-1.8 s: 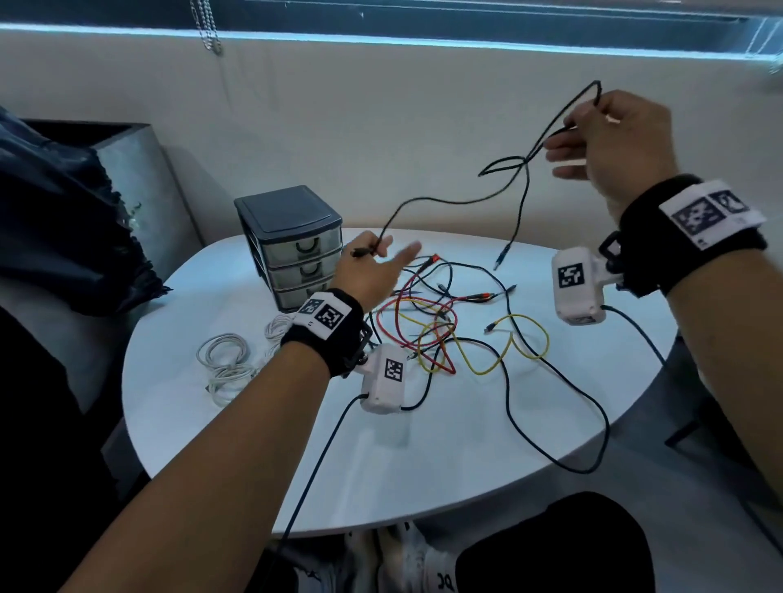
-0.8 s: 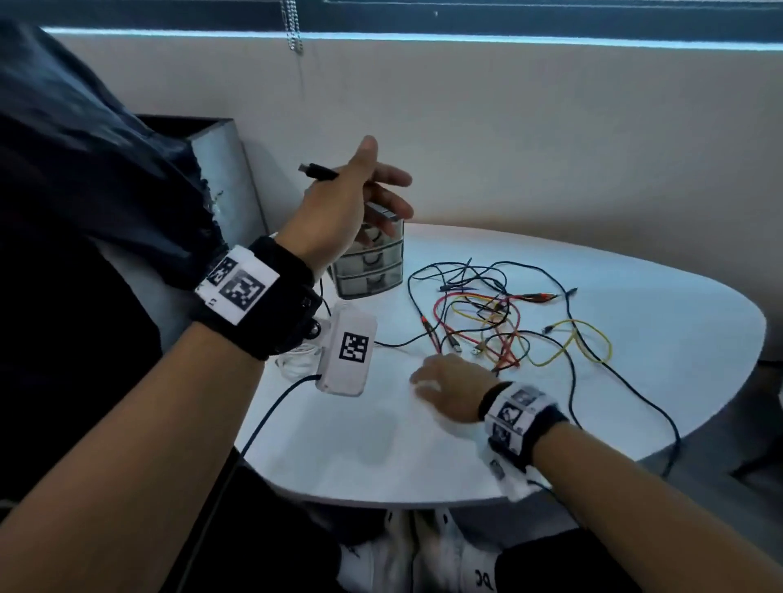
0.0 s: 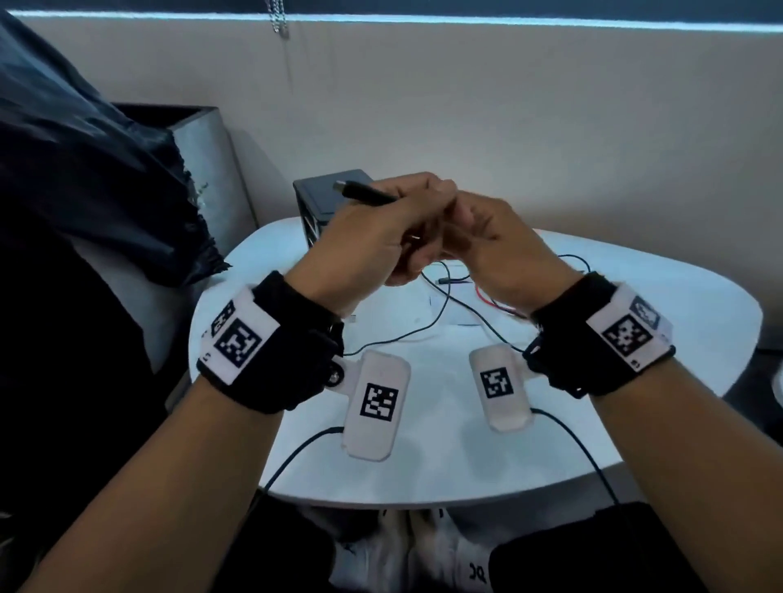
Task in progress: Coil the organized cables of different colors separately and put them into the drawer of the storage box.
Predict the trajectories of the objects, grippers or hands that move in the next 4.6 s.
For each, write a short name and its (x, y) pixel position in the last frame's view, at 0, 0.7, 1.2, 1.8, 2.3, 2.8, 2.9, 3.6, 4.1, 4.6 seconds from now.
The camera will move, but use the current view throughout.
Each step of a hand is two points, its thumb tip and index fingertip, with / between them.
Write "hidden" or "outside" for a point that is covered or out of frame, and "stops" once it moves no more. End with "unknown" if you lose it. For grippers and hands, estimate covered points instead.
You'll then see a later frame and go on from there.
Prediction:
black USB cable: (434, 312) (433, 280) (403, 375) (450, 397) (403, 428) (439, 396) (425, 397) (434, 425) (369, 428) (396, 379)
left hand: (442, 183)/(458, 225) (388, 238)/(411, 279) (337, 246)/(374, 254) (433, 378)/(464, 405) (354, 360)/(370, 349) (411, 400)/(437, 439) (394, 388)/(433, 408) (420, 425)/(452, 449) (350, 386)/(375, 401) (372, 366)/(411, 380)
right hand: (428, 212)/(412, 225) (417, 263)/(418, 267) (420, 411)/(409, 415) (475, 393)/(465, 400) (417, 439)/(408, 451) (466, 373)/(463, 378) (444, 398)/(437, 405) (463, 396)/(455, 399) (399, 479)/(413, 508) (413, 367)/(404, 373)

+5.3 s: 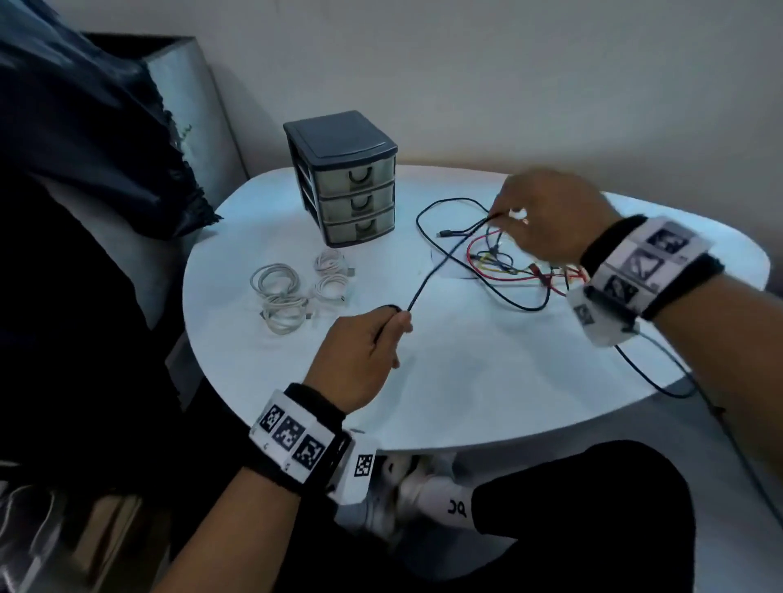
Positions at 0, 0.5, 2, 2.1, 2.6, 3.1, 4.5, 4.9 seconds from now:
black USB cable: (422, 287) (449, 250) (361, 277) (381, 291) (374, 289) (398, 296) (362, 285) (375, 288)
left hand: (402, 311)/(409, 334) (408, 344)/(416, 387) (364, 274)/(386, 302) (383, 283)/(403, 313) (353, 277)/(396, 290) (413, 303)/(410, 335) (323, 253)/(367, 240) (355, 264)/(386, 263)
right hand: (489, 220)/(490, 225) (590, 4)/(584, 20) (406, 332)/(396, 349) (420, 294)/(413, 314) (394, 352)/(391, 369) (425, 336)/(427, 366) (446, 383)/(458, 393) (437, 426)/(468, 438)

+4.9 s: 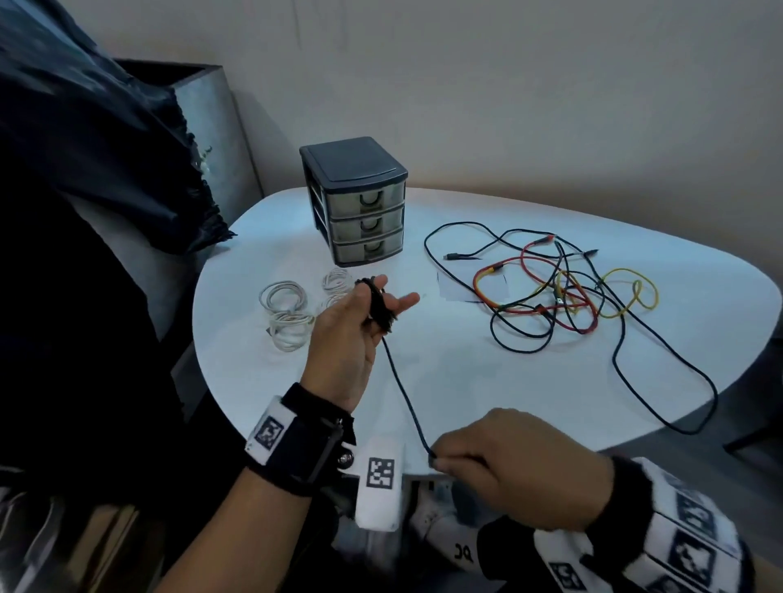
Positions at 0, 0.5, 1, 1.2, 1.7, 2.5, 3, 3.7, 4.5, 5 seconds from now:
black USB cable: (379, 311) (427, 317) (391, 325) (407, 338) (422, 371) (426, 394) (445, 345) (422, 369) (420, 372) (415, 361)
left hand: (361, 286)/(391, 286) (399, 291)/(444, 308) (364, 296)/(389, 329) (383, 302)/(399, 349) (408, 320)/(406, 378) (401, 346)/(422, 393) (433, 393)/(442, 395) (417, 389)/(434, 387) (403, 363)/(400, 347) (413, 376)/(415, 371)
right hand: (435, 453)/(467, 467) (450, 350)/(444, 378) (433, 351)/(424, 333) (433, 333)/(420, 298) (424, 362)/(413, 359) (427, 372)/(439, 398) (459, 332)/(454, 354) (429, 353)/(443, 389) (433, 355)/(444, 387) (429, 349)/(428, 376)

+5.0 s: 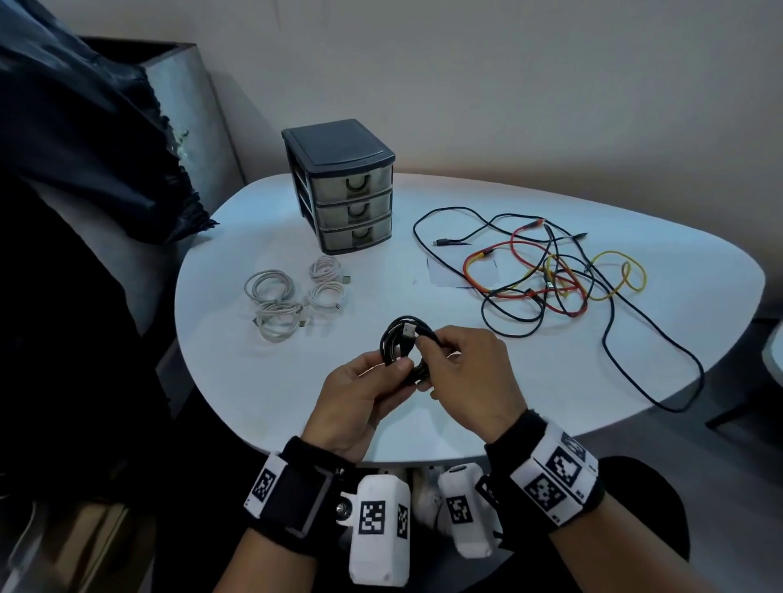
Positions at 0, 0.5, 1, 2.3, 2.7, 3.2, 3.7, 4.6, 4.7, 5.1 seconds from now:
black USB cable: (407, 347) (409, 342) (418, 332) (404, 340) (405, 367) (381, 330) (345, 368) (331, 375) (333, 368) (361, 332)
left hand: (405, 363)/(407, 358) (405, 342)/(389, 320) (407, 347)/(405, 333) (395, 335)/(383, 324) (400, 337)/(408, 344) (362, 310)/(376, 293) (286, 343)/(287, 335) (325, 366)/(316, 368) (325, 357)/(319, 359) (350, 327)/(343, 334)
right hand: (421, 335)/(421, 362) (421, 332)/(427, 360) (429, 324)/(427, 345) (414, 338)/(409, 318) (404, 352)/(389, 341) (403, 332)/(404, 338) (357, 360)/(364, 362) (345, 346)/(348, 340) (347, 338)/(346, 345) (381, 349)/(373, 349)

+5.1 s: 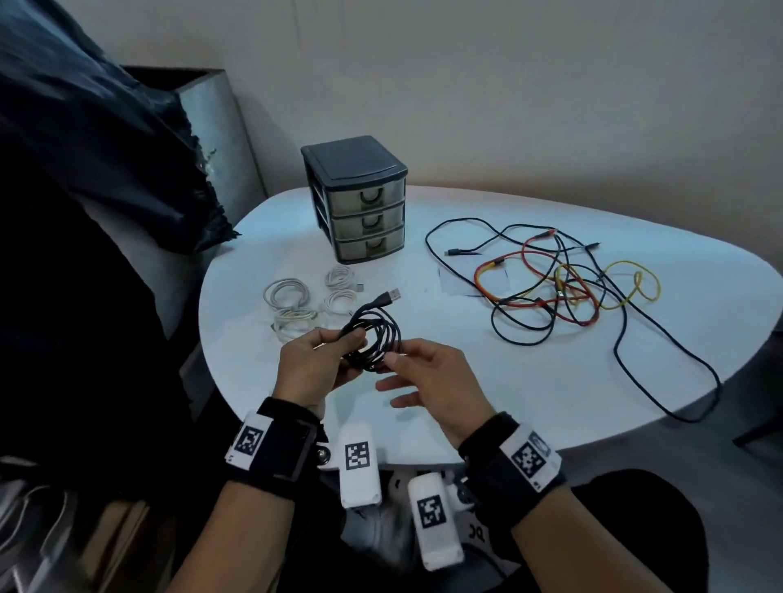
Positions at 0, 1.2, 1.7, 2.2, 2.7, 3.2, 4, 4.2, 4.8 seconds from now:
black USB cable: (372, 336) (382, 326) (385, 329) (390, 327) (397, 340) (387, 370) (387, 380) (401, 374) (420, 361)
left hand: (362, 332)/(355, 338) (358, 319)/(356, 309) (361, 319)/(363, 308) (367, 319)/(359, 288) (380, 330)/(384, 321) (380, 348)/(392, 335) (379, 379)/(393, 344) (383, 385)/(406, 337) (410, 365)/(421, 336)
right hand: (391, 353)/(383, 353) (406, 339)/(413, 305) (420, 330)/(410, 304) (414, 341)/(414, 331) (407, 339)/(399, 334) (426, 329)/(392, 281) (438, 323)/(448, 341) (428, 346)/(424, 354) (444, 313)/(435, 326)

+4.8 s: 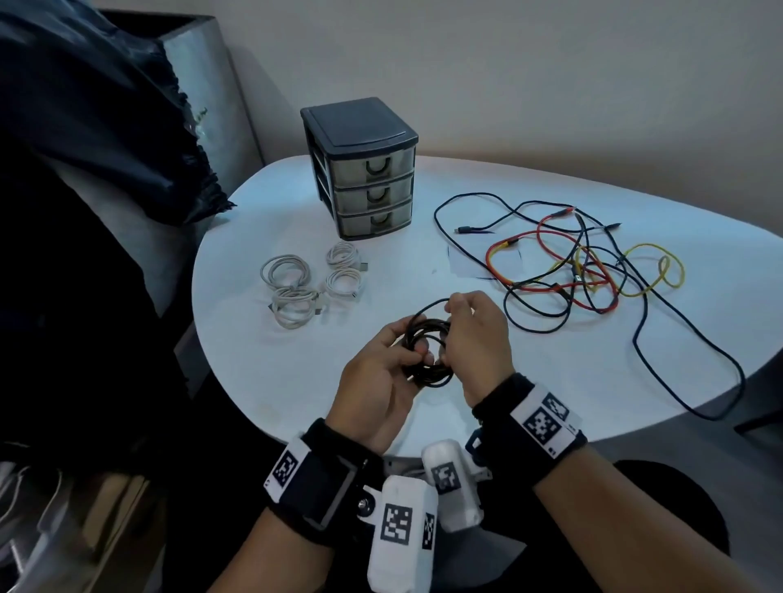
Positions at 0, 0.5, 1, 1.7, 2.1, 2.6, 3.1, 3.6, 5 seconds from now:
black USB cable: (428, 350) (409, 347) (421, 350) (424, 331) (404, 329) (402, 319) (399, 331) (326, 346) (326, 346)
left hand: (418, 355)/(430, 324) (400, 316)/(413, 300) (411, 323)/(430, 308) (409, 320)/(419, 298) (386, 299)/(397, 336) (383, 290)/(396, 322) (376, 318)/(373, 354) (271, 336)/(277, 358) (473, 289)/(480, 313)
right hand: (456, 299)/(446, 313) (444, 351)/(451, 366) (463, 324)/(460, 332) (412, 335)/(408, 350) (435, 332)/(432, 308) (482, 270)/(415, 294) (405, 345)/(410, 333) (356, 326)/(365, 326) (499, 319)/(483, 317)

